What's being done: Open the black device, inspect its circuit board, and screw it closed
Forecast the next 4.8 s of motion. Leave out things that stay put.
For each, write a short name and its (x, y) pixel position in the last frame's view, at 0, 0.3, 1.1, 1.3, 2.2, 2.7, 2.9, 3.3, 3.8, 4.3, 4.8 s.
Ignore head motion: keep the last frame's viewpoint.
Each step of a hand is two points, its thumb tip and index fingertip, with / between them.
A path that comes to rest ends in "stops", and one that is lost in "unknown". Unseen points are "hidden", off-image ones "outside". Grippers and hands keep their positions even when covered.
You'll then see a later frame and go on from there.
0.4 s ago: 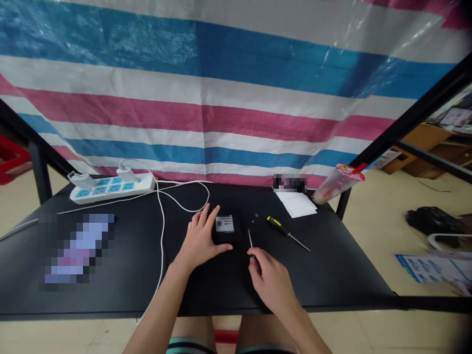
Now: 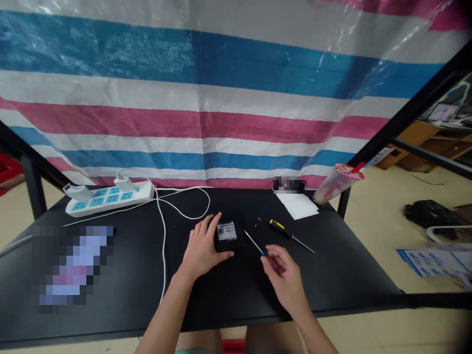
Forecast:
screwdriver with blue and red handle: (266, 256) (277, 240) (267, 234) (265, 232) (270, 234) (274, 238) (271, 239) (259, 234) (253, 229) (272, 242) (276, 247)
left hand: (229, 251)/(220, 214) (228, 252)/(221, 216) (226, 252)/(223, 219) (227, 253)/(223, 220) (225, 253)/(224, 221) (226, 256)/(224, 222) stops
right hand: (264, 258)/(266, 248) (281, 235)/(275, 238) (256, 226)/(263, 236) (253, 225)/(261, 237) (258, 226)/(263, 235) (263, 230)/(268, 238) (258, 231)/(264, 239) (246, 230)/(255, 238) (242, 222)/(249, 236) (267, 225)/(271, 242) (276, 234)/(278, 245)

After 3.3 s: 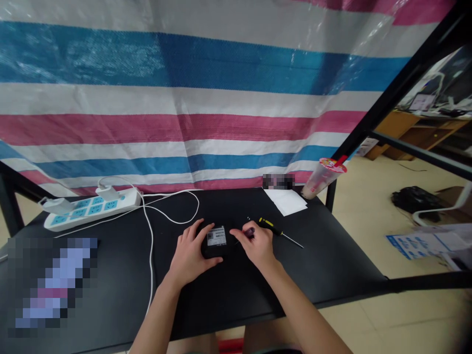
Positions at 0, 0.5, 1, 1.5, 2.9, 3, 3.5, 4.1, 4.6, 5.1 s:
black device cover with white label: (217, 239) (217, 238) (217, 241) (218, 242) (216, 244) (217, 244) (220, 242) (220, 244) (219, 247) (220, 250)
screwdriver with blue and red handle: (246, 234) (240, 229) (260, 240) (265, 245) (255, 251) (255, 253) (255, 252) (252, 253) (249, 256) (248, 254)
left hand: (216, 257)/(213, 225) (217, 257)/(213, 224) (215, 260)/(214, 226) (216, 261)/(215, 227) (219, 266)/(214, 228) (220, 267)/(214, 227) (219, 259)/(233, 227) (222, 257)/(233, 234) (218, 260)/(231, 238) (219, 263)/(232, 250)
right hand: (232, 231)/(243, 238) (228, 224)/(237, 236) (254, 224)/(260, 240) (264, 232)/(267, 243) (249, 250)/(256, 256) (248, 251)/(256, 257) (246, 252)/(254, 254) (242, 251)/(254, 254) (241, 253)/(251, 258) (240, 255)/(249, 259)

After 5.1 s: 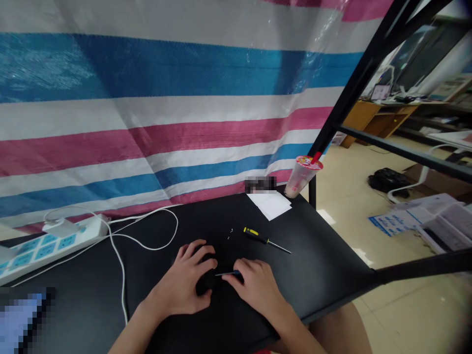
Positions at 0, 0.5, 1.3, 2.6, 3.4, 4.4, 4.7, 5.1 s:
black device cover with white label: (203, 274) (209, 277) (212, 276) (200, 276) (206, 276) stops
left hand: (202, 291)/(217, 272) (211, 287)/(218, 274) (220, 283)/(217, 276) (204, 299)/(212, 246) (210, 299)/(211, 262) (209, 296)/(218, 258) (211, 296)/(220, 258) (212, 292)/(217, 262)
right hand: (227, 275)/(237, 278) (226, 275)/(237, 277) (230, 274)/(240, 279) (231, 267)/(241, 274) stops

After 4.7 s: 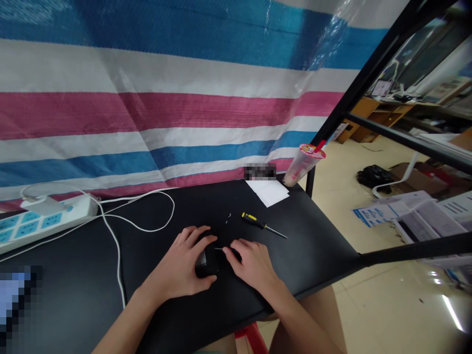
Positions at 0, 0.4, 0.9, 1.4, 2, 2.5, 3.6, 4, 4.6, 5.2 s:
black device cover with white label: (203, 259) (205, 258) (206, 258) (208, 259) (208, 257) (199, 257) (195, 256) (195, 256) (191, 249) (142, 228)
left hand: (208, 275)/(217, 240) (208, 272)/(214, 244) (209, 269)/(212, 249) (210, 270)/(212, 246) (209, 270)/(212, 246) (203, 275)/(206, 244) (186, 279)/(196, 249) (190, 280)/(197, 251) (188, 273)/(193, 242) (111, 233)/(140, 212)

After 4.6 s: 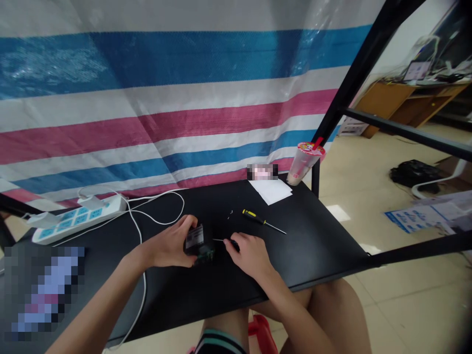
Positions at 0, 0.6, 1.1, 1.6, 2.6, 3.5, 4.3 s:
black device cover with white label: (195, 238) (156, 218) (140, 235) (146, 237) (159, 240) stops
black device base with green circuit board: (204, 255) (204, 255) (204, 255) (204, 255) (204, 255) (196, 246) (196, 242)
left hand: (191, 257)/(196, 232) (133, 219)/(154, 205) (130, 241)/(134, 239) unknown
right hand: (228, 240)/(233, 247) (227, 241)/(235, 247) (228, 240)/(235, 247) (228, 241)/(235, 248) (233, 239)/(235, 240) (231, 244)/(231, 239) (229, 247)/(228, 238)

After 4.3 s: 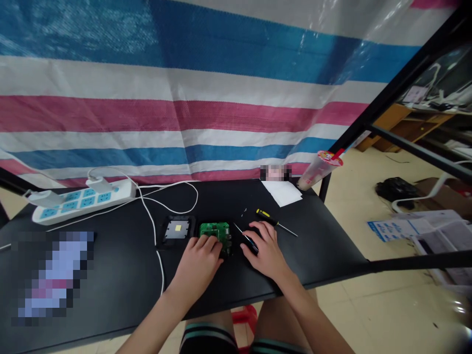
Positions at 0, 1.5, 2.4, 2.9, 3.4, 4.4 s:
left hand: (218, 259)/(221, 250) (223, 266)/(218, 223) (223, 263)/(211, 221) stops
right hand: (245, 244)/(243, 235) (228, 234)/(229, 236) (229, 235)/(228, 239) (228, 236)/(230, 239) (228, 236)/(226, 234) (229, 238)/(229, 239)

